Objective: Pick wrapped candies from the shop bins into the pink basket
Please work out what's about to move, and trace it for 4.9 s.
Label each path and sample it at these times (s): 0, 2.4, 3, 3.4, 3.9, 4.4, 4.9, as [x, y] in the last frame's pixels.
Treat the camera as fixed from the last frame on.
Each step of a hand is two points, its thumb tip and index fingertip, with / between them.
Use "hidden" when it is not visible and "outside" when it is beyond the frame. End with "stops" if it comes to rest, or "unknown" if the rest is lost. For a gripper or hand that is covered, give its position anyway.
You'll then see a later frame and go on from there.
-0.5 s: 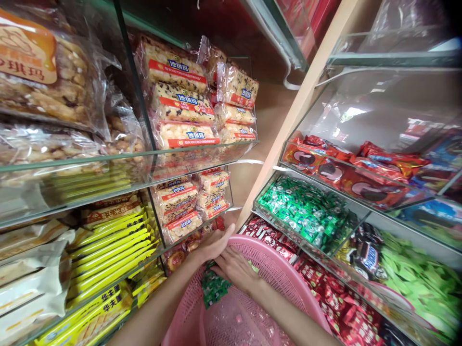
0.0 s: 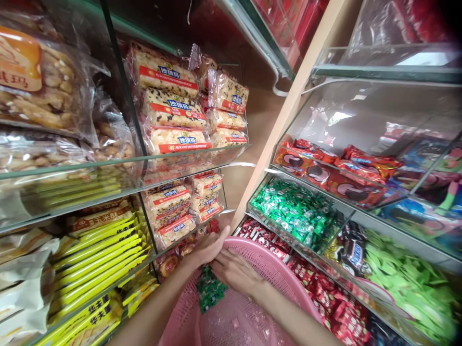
pink plastic basket: [240, 306] [245, 291] stops
right hand: [214, 270]/[217, 272] [259, 207]/[258, 205] [265, 200]/[263, 194] [272, 198]/[267, 196] [273, 203]/[265, 190] [273, 203]/[269, 197] [274, 205]/[267, 201]

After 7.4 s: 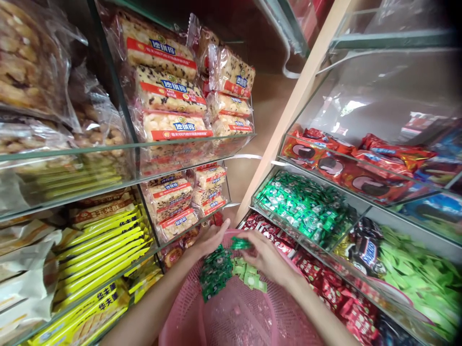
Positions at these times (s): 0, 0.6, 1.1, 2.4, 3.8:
small bunch of dark green wrapped candies: [240, 244] [228, 259] [234, 245] hidden hidden
right hand: [242, 251]/[236, 240] [232, 268]/[221, 256] [238, 251]/[228, 240] unknown

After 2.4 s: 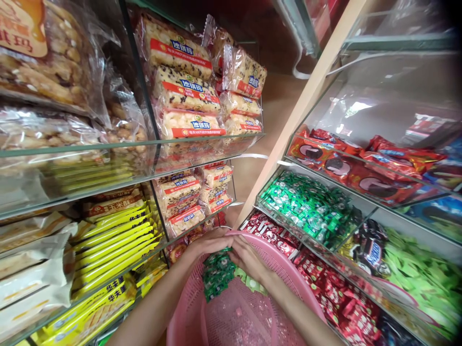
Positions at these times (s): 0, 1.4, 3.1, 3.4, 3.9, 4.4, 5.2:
pink plastic basket: [245, 301] [244, 296] [246, 296] [249, 294] [253, 287] stops
left hand: [230, 243]/[234, 244] [226, 230]/[227, 242] stops

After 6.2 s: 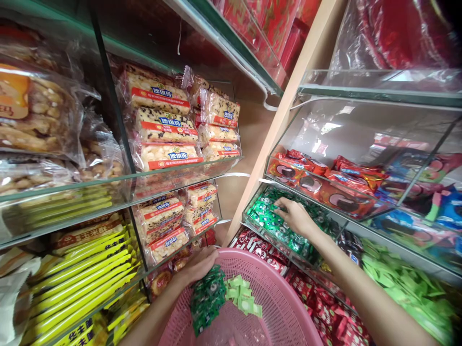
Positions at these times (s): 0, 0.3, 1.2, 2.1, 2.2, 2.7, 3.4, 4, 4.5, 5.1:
pink plastic basket: [240, 311] [241, 312] [240, 311] [239, 305] [239, 304] [238, 300] [239, 304] [237, 315] [236, 326] [241, 332]
dark green wrapped candy: hidden hidden hidden hidden hidden hidden [263, 201] [268, 201] [224, 275] outside
right hand: [275, 210]/[272, 206] [268, 220]/[269, 219] [274, 223]/[271, 217] [264, 215]/[262, 212] [262, 214]/[261, 212] [260, 209]/[263, 208] [256, 205]/[264, 204] [266, 205]/[274, 204] [223, 279]/[224, 278] [207, 345]/[209, 345]

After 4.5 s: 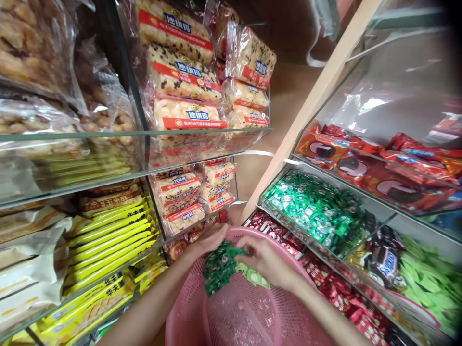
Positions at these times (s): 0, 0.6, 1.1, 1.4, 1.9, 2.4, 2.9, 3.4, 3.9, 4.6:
pink plastic basket: [245, 296] [250, 302] [251, 308] [251, 308] [252, 309] [252, 309] [252, 307] [251, 307] [251, 307] [251, 312]
dark green wrapped candy: [238, 252] [213, 309] [210, 313] [208, 311] [206, 308] [202, 301] stops
left hand: [227, 225]/[230, 237] [228, 228]/[230, 240] [229, 230]/[229, 243] [230, 231]/[230, 243] stops
right hand: [236, 256]/[237, 254] [217, 306]/[219, 307] [218, 315]/[218, 311] [217, 310]/[218, 313] [218, 311]/[219, 316] [220, 301]/[225, 298] [218, 296]/[224, 294] [229, 296]/[221, 299] [221, 308]/[212, 308] [226, 299]/[216, 301]

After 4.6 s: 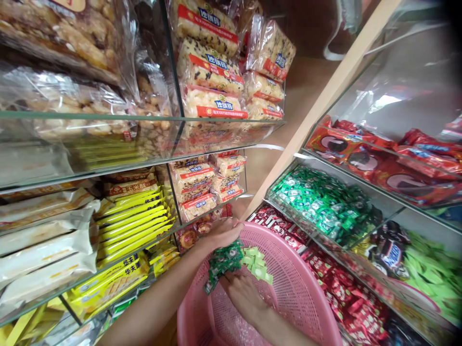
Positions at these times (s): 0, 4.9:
pink plastic basket: [258, 294] [245, 288]
pile of light green wrapped candies: [256, 264] [264, 280]
left hand: [240, 224]/[239, 230] [258, 213]/[254, 225]
right hand: [233, 283]/[223, 285] [259, 246]/[257, 247]

